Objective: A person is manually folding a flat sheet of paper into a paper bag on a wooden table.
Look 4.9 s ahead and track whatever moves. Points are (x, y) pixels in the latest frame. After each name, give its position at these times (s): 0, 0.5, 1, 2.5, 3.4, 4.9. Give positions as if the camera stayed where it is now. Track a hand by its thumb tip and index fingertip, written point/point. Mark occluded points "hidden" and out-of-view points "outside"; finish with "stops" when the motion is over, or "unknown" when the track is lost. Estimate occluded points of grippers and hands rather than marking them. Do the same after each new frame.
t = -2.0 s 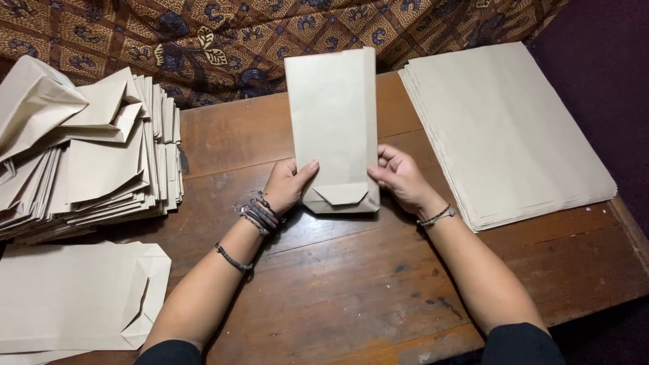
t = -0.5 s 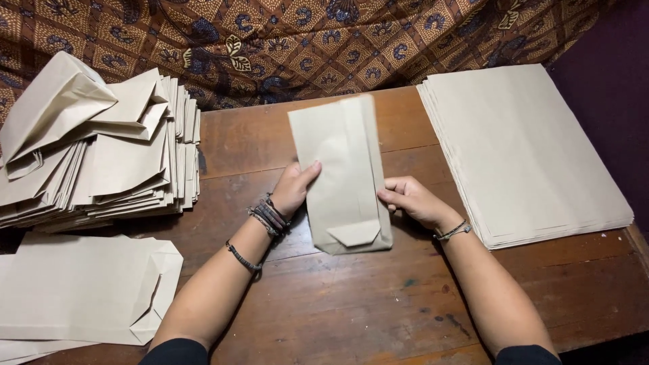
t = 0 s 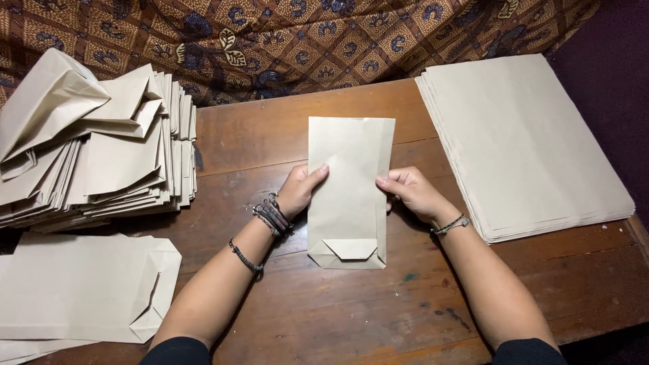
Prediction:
beige paper bag: (349, 193) (350, 207) (349, 227) (350, 179) (347, 145) (356, 187)
right hand: (378, 181)/(379, 194) (383, 173)/(385, 185) (385, 162)/(380, 181) (380, 173)/(386, 189) (369, 184)/(373, 195) (386, 165)/(385, 179)

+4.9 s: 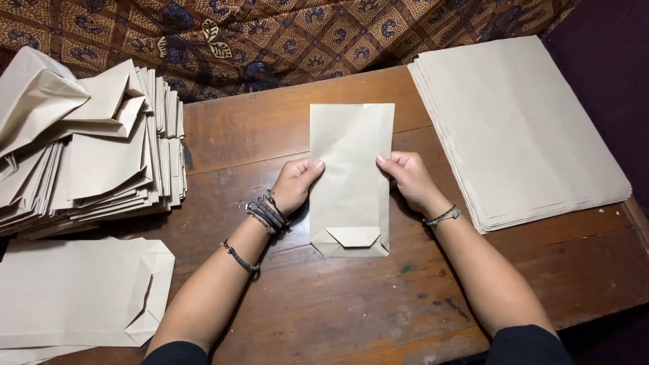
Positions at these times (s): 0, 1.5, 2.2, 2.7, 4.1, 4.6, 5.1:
beige paper bag: (350, 179) (352, 217) (349, 206) (348, 198) (346, 150) (338, 134) (332, 128)
right hand: (380, 157)/(379, 170) (394, 141)/(383, 152) (387, 146)/(381, 163) (380, 158)/(378, 173) (369, 171)/(374, 183) (360, 189)/(365, 192) (362, 193)/(364, 195)

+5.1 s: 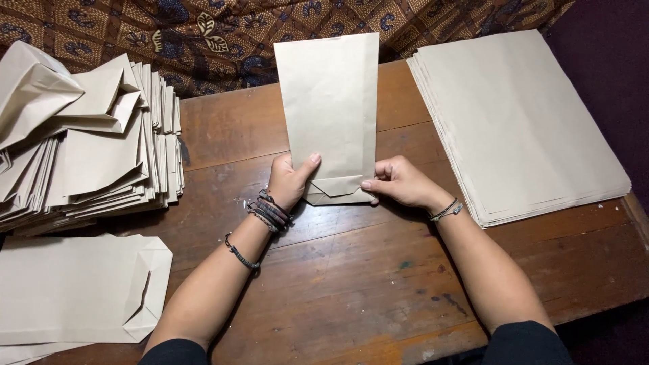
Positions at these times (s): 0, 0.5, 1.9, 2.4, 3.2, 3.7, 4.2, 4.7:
beige paper bag: (332, 123) (351, 136) (350, 205) (349, 224) (348, 213) (351, 196) (353, 181) (352, 164)
left hand: (321, 149)/(321, 161) (330, 167)/(326, 176) (328, 164)/(328, 173) (326, 159)/(327, 171) (330, 166)/(327, 179) (332, 168)/(330, 180) (332, 167)/(331, 179) (326, 161)/(327, 174)
right hand: (362, 189)/(363, 190) (371, 168)/(376, 182) (377, 150)/(372, 171) (378, 150)/(372, 170) (395, 139)/(384, 149) (390, 134)/(383, 153) (383, 136)/(382, 158) (373, 147)/(380, 168)

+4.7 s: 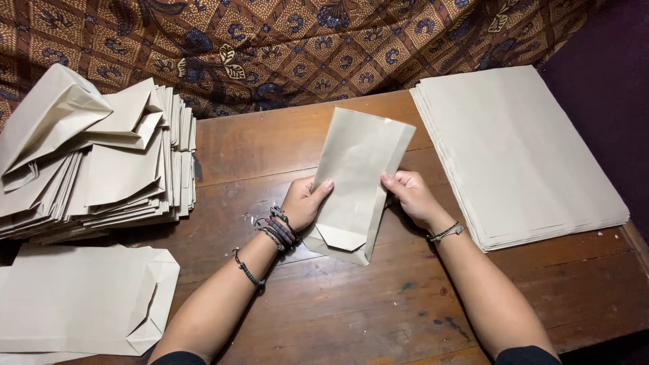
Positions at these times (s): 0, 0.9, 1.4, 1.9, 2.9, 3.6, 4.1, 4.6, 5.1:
beige paper bag: (356, 186) (348, 150) (347, 146) (340, 143) (351, 212) (351, 229) (346, 228) (350, 203) (353, 191)
right hand: (377, 170)/(383, 190) (365, 198)/(373, 205) (368, 197)/(370, 201) (368, 201)/(370, 202) (378, 178)/(377, 198) (392, 161)/(384, 179) (392, 159)/(379, 177) (380, 171)/(380, 191) (380, 173)/(381, 191)

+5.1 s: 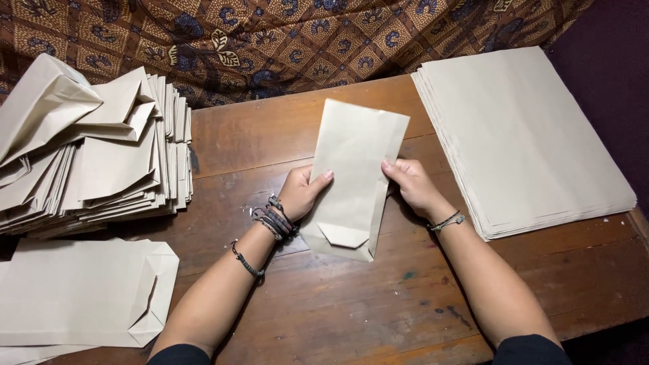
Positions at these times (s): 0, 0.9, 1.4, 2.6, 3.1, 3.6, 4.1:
beige paper bag: (353, 179) (356, 147) (355, 133) (354, 127) (357, 145) (353, 175) (349, 195)
left hand: (332, 169)/(330, 181) (325, 166)/(328, 179) (327, 168)/(328, 179) (339, 191)/(338, 180) (335, 172)/(335, 175) (334, 178)/(334, 186) (330, 172)/(332, 186)
right hand: (381, 161)/(382, 180) (377, 174)/(384, 187) (367, 182)/(372, 190) (375, 176)/(377, 184) (378, 172)/(384, 185) (385, 163)/(389, 179) (383, 167)/(388, 184)

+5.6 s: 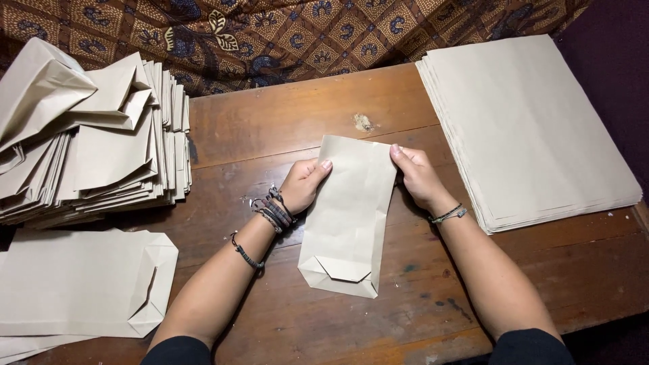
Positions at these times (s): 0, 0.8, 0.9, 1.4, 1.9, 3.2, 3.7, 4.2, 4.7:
beige paper bag: (350, 215) (348, 202) (350, 199) (354, 184) (351, 179) (359, 143) (360, 129) (348, 122) (353, 115)
right hand: (392, 143)/(380, 160) (386, 160)/(385, 177) (388, 159)/(387, 177) (387, 151)/(394, 175) (384, 158)/(386, 177) (383, 162)/(388, 177) (371, 176)/(379, 186) (368, 182)/(373, 186) (375, 184)/(378, 182)

